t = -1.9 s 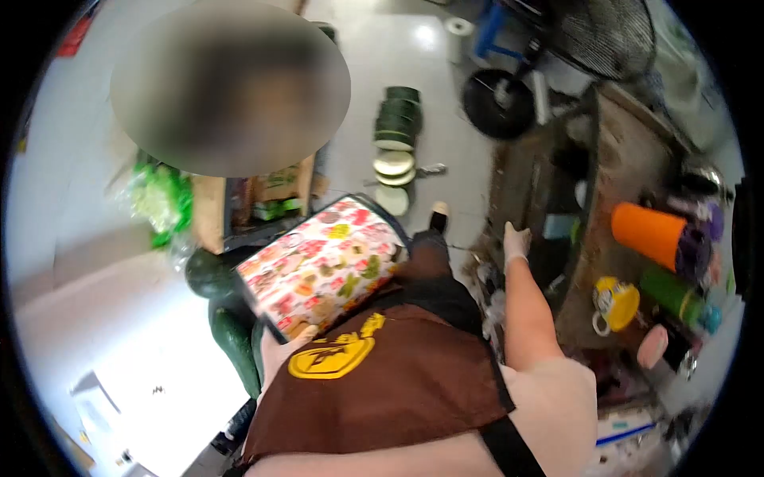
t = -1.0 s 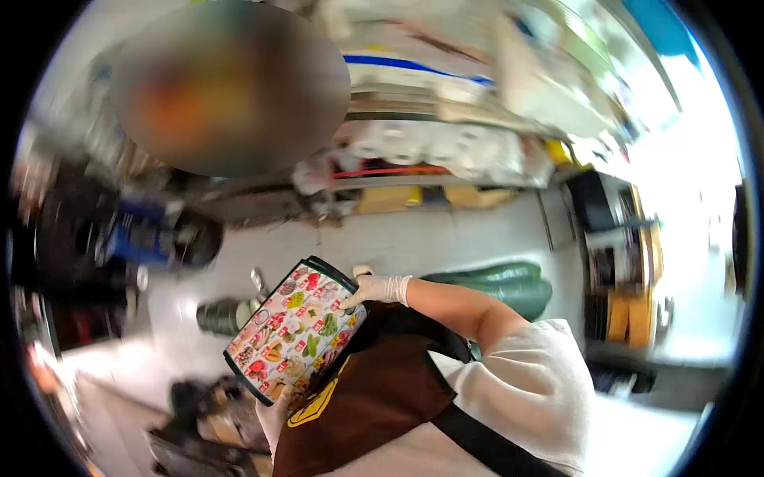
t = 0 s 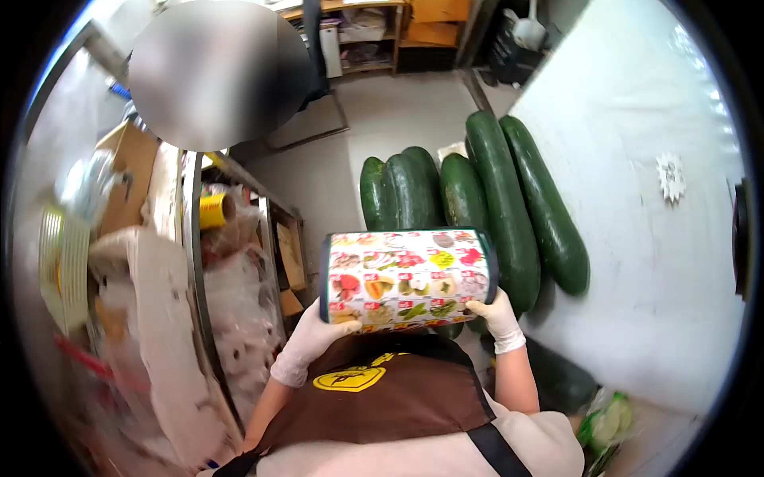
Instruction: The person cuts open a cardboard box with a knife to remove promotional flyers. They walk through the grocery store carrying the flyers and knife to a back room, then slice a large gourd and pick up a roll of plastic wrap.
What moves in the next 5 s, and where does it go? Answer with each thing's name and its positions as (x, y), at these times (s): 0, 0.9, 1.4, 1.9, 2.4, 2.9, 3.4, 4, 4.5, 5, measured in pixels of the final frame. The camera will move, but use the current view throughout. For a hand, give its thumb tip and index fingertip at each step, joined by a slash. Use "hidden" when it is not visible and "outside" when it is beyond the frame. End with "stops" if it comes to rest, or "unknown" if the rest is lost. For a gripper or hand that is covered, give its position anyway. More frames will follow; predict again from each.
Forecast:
stack of colorful promotional flyers: (408, 280) (415, 320) (392, 327) (386, 320) (424, 279) (428, 278) (432, 288) (429, 298) stops
left hand: (359, 325)/(352, 300) (361, 303)/(376, 285) (363, 314)/(371, 296) (372, 316)/(377, 298) (428, 261)/(429, 253) (433, 258)/(439, 244) (408, 283)/(424, 264) (348, 362)/(349, 349) (354, 358)/(352, 348) (367, 336)/(368, 330)
right hand: (467, 304)/(470, 282) (424, 373)/(440, 365) (404, 374)/(414, 367) (400, 368)/(404, 359) (431, 313)/(431, 309) (436, 312)/(438, 314) (409, 353)/(422, 356) (392, 425)/(393, 422) (378, 443)/(375, 438) (376, 456)/(373, 451)

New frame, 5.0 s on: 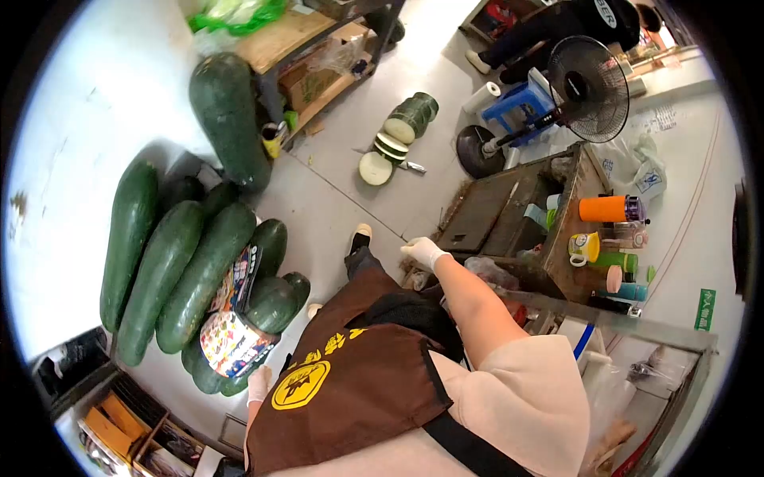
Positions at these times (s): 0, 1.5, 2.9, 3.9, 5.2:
roll of plastic wrap: (481, 98) (481, 98) (460, 125) (448, 173) (448, 173)
left hand: (268, 369)/(267, 370) (382, 111)/(379, 111) (380, 122)/(377, 119) (413, 124)/(412, 123) (423, 151)/(422, 148)
right hand: (401, 249)/(406, 248) (463, 117)/(468, 117) (468, 119)/(484, 113) (456, 182)/(462, 163) (416, 171)/(415, 165)

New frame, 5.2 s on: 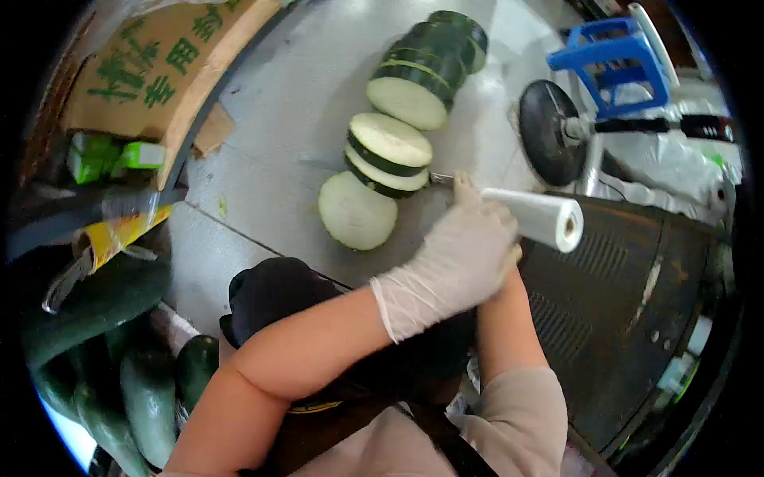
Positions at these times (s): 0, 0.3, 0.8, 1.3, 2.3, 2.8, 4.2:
long steel knife: (437, 179) (430, 193) (446, 200) (441, 223) (467, 191) (117, 207) hidden
left hand: (507, 252)/(500, 228) (491, 274)/(486, 245) (496, 265)/(484, 227) (372, 420)/(342, 373) (422, 459)/(403, 426) (409, 441)/(376, 397) outside
right hand: (451, 194)/(449, 179) (442, 195)/(444, 183) (455, 211)/(454, 217) (446, 256)/(460, 243) (486, 262)/(481, 187) (382, 243)/(399, 110) (36, 281)/(38, 274)

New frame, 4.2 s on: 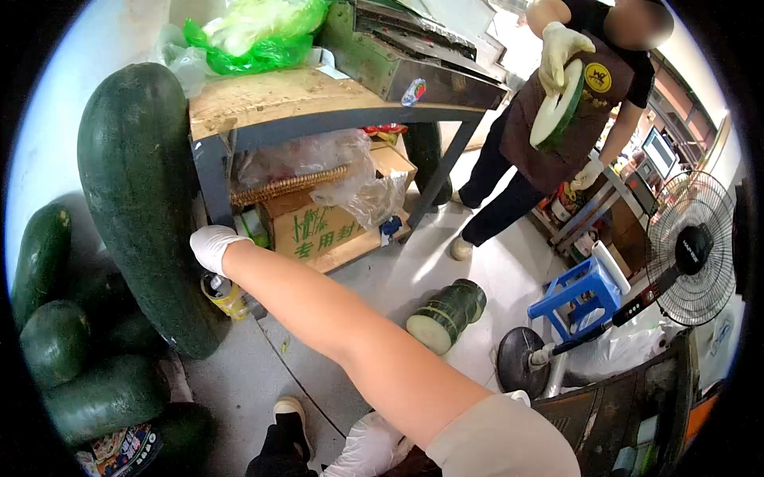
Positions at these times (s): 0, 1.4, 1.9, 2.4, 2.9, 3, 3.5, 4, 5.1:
left hand: (420, 430)/(411, 423) (482, 389)/(478, 376) (430, 362)/(427, 350) unknown
right hand: (209, 254)/(209, 252) (461, 470)/(452, 469) (488, 389)/(502, 376) unknown

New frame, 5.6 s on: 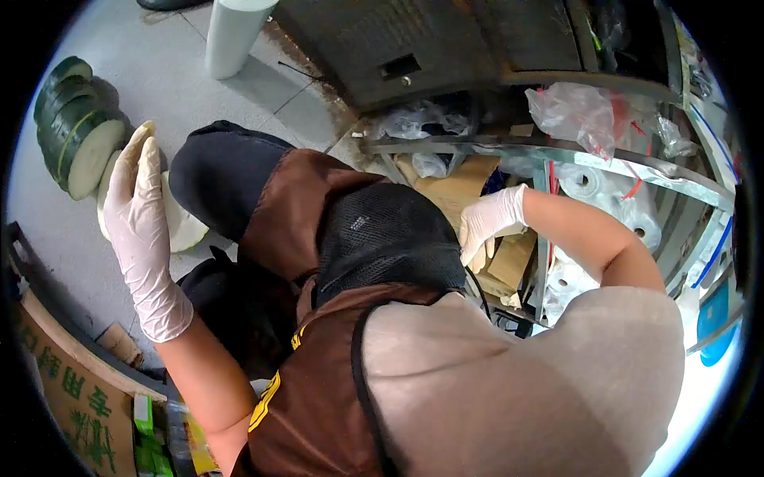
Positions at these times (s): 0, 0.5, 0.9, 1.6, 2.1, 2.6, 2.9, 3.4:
roll of plastic wrap: (236, 33) (236, 33) (236, 33) (236, 33) (236, 33) (219, 24) (195, 57) (188, 81)
left hand: (151, 143)/(147, 129) (139, 143)/(141, 130) (141, 142)/(140, 130) (141, 143)/(142, 131) (138, 143)/(135, 133) (127, 189)/(115, 164) (177, 163)/(139, 134) (180, 117)/(158, 93)
right hand: (465, 261)/(467, 263) (459, 252)/(431, 228) (445, 242)/(414, 202) (321, 200)/(328, 146) (316, 217)/(320, 162) (219, 24)/outside (215, 62)/(188, 2) (200, 107)/(139, 54)

